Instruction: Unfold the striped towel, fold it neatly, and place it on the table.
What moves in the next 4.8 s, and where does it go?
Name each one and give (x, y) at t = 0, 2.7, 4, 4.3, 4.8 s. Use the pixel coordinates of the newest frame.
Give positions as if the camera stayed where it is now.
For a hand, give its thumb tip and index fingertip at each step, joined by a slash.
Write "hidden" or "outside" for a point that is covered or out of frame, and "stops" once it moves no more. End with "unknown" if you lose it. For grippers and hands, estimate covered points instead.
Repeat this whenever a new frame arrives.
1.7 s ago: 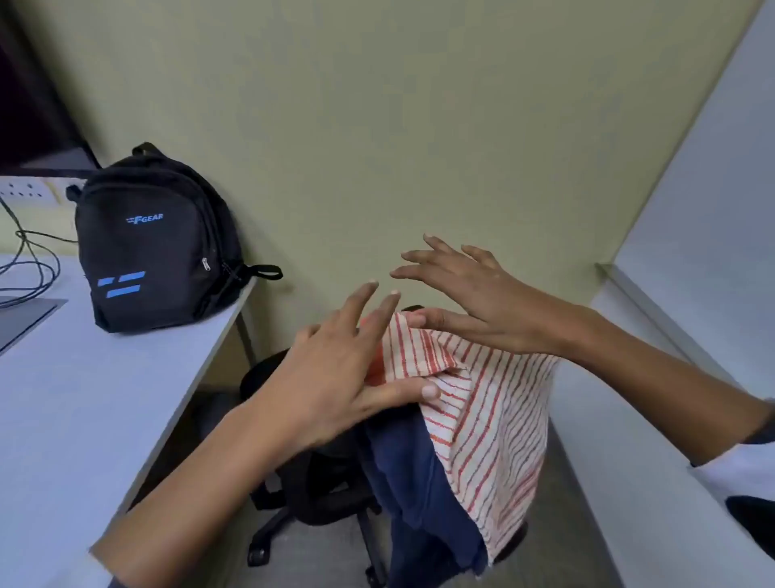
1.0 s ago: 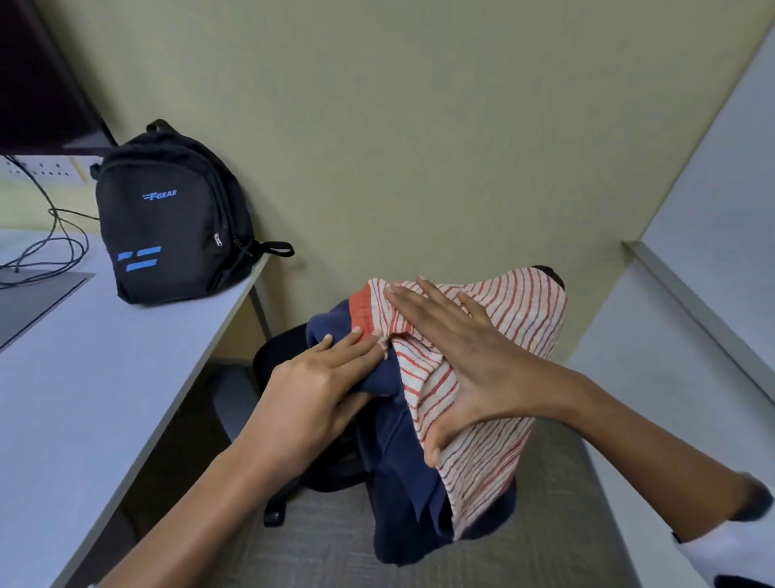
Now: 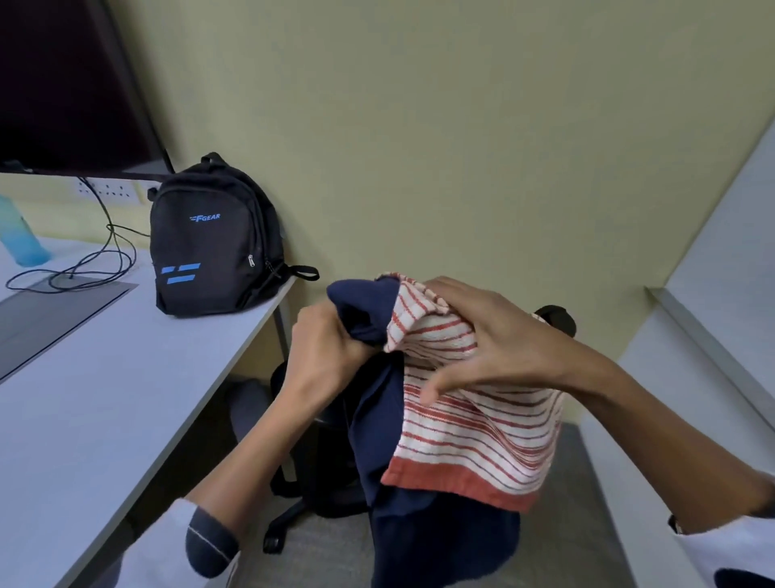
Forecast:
red and white striped towel: (472, 412) outside outside outside outside
dark blue hoodie: (406, 497) (163, 442) outside outside outside
left hand: (377, 336)/(361, 332) outside outside outside outside
right hand: (424, 399)/(400, 292) (134, 291)/(131, 308) outside outside outside

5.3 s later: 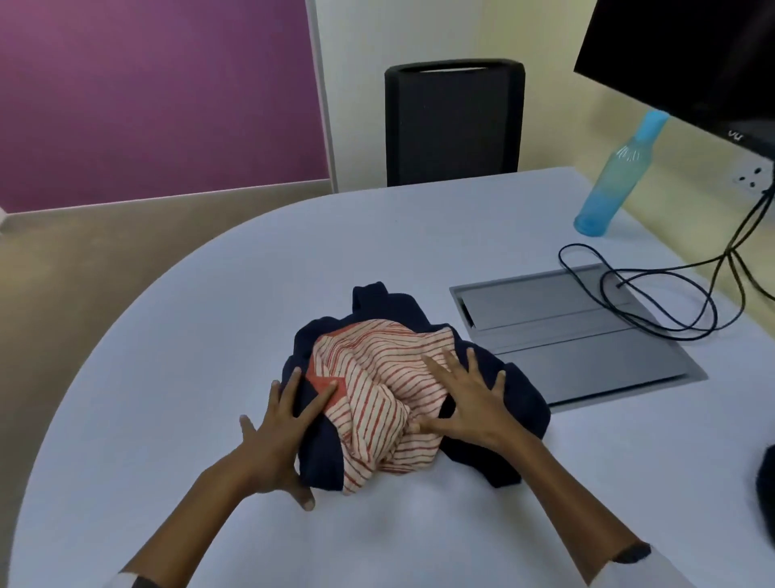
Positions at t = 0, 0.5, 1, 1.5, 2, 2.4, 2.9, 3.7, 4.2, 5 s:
red and white striped towel: (380, 394) (373, 361) (361, 309) (350, 290) (349, 286) (350, 292) (359, 309) (394, 438) (387, 458) (334, 395)
dark blue hoodie: (466, 370) (456, 357) (440, 308) (371, 291) stops
left hand: (324, 500)/(333, 381) (363, 427)/(356, 347) (353, 357)/(339, 296) (317, 295)/(323, 288) (319, 295)/(325, 291) (317, 311)/(329, 300) (313, 348)/(322, 344) (194, 374)/(193, 357) (139, 399)/(153, 385) outside
right hand: (411, 422)/(428, 353) (369, 415)/(398, 346) (367, 349)/(391, 294) (371, 322)/(392, 273) (327, 328)/(333, 296) (324, 332)/(328, 308) (327, 359)/(305, 315) (457, 467)/(480, 477) (539, 459)/(546, 463) (682, 238)/(694, 224)

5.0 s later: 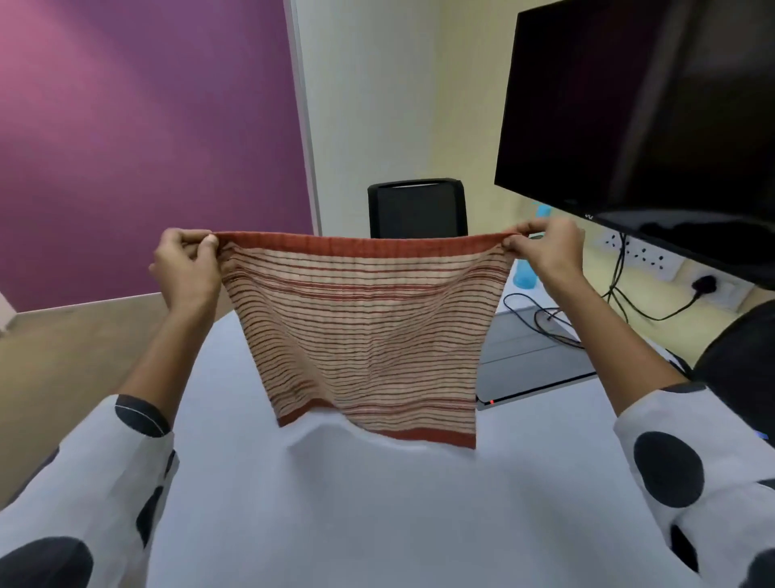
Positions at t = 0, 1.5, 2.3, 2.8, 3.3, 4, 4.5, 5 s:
red and white striped towel: (367, 333) (385, 407) (399, 517) (401, 527) stops
left hand: (208, 236)/(207, 234) (261, 457)/(271, 451) outside outside/(351, 569) outside/(323, 578) (365, 486)/(357, 476) (334, 453)/(307, 432) (350, 450)/(336, 424)
right hand: (502, 243)/(500, 236) (542, 413)/(538, 405) outside outside/(380, 570) (496, 567)/(514, 520) (373, 491)/(369, 471) (372, 456)/(387, 420) (371, 453)/(385, 419)

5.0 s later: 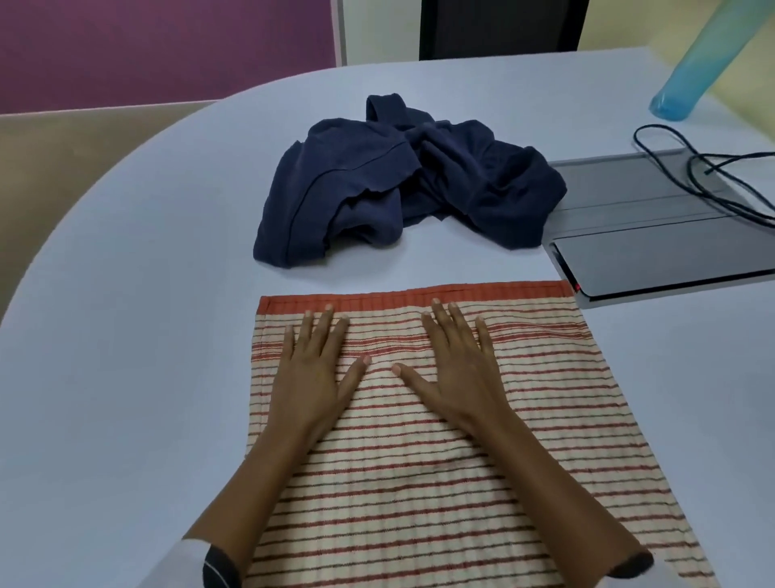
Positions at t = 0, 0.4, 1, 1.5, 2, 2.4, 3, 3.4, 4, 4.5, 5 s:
red and white striped towel: (436, 443) (436, 443) (436, 443) (436, 443) (423, 466) (423, 441) (429, 411) (418, 408) (415, 394) (423, 406) (423, 406)
left hand: (365, 353)/(344, 306) (351, 352)/(303, 297) (348, 469)/(309, 395) outside outside outside (249, 340)/(243, 322) (263, 289)/(260, 288) (270, 261)/(259, 267) (360, 328)/(338, 291) (350, 354)/(295, 305)
right hand: (399, 362)/(425, 306) (502, 316)/(536, 278) (528, 423)/(551, 362) outside/(645, 560) outside outside (695, 354)/(670, 346) (589, 296)/(593, 297) (569, 265)/(572, 278) (379, 320)/(402, 282) (519, 322)/(556, 297)

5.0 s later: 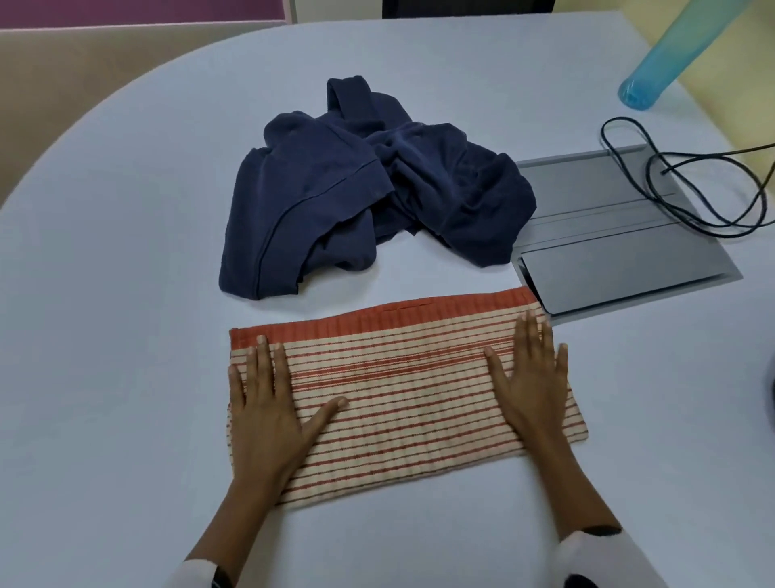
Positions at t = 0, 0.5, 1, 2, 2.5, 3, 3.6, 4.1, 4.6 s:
red and white striped towel: (402, 394) (402, 394) (403, 392) (356, 425) (347, 432) (347, 432) (331, 440) (314, 431) (305, 451)
left hand: (335, 396)/(275, 343) (328, 482)/(283, 435) (246, 514)/(250, 483) (251, 487)/(259, 454) (334, 519)/(290, 433) (318, 492)/(277, 430) (254, 511)/(255, 483) (256, 504)/(266, 478) (324, 539)/(282, 442)
right hand: (491, 351)/(524, 318) (563, 396)/(591, 365) (553, 401)/(548, 379) (276, 457)/(270, 431) (354, 411)/(387, 352) (417, 440)/(441, 385) (369, 445)/(380, 398) (265, 485)/(278, 424) (301, 460)/(292, 414)

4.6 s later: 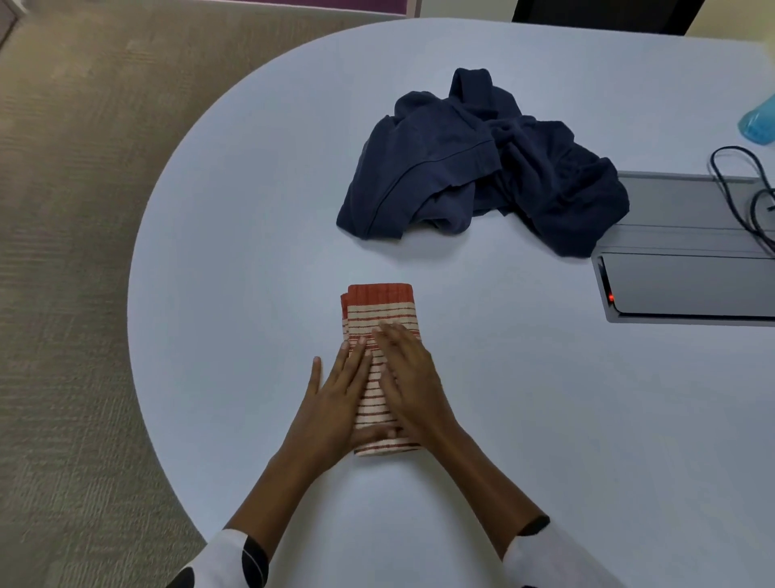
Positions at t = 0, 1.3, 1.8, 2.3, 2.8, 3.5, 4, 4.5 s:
red and white striped towel: (381, 364) (433, 356) (449, 354) (449, 351) (454, 357) (670, 429) outside outside
left hand: (396, 421)/(370, 347) (422, 412)/(383, 354) (431, 395)/(402, 339) (430, 372)/(412, 334) (394, 379)/(390, 355) (606, 399)/(621, 386) (763, 446)/(774, 444) (759, 508)/outside
right hand: (384, 364)/(380, 329) (410, 379)/(412, 336) (454, 362)/(480, 320) (486, 390)/(502, 350) (524, 371)/(542, 348) (760, 491)/outside outside outside

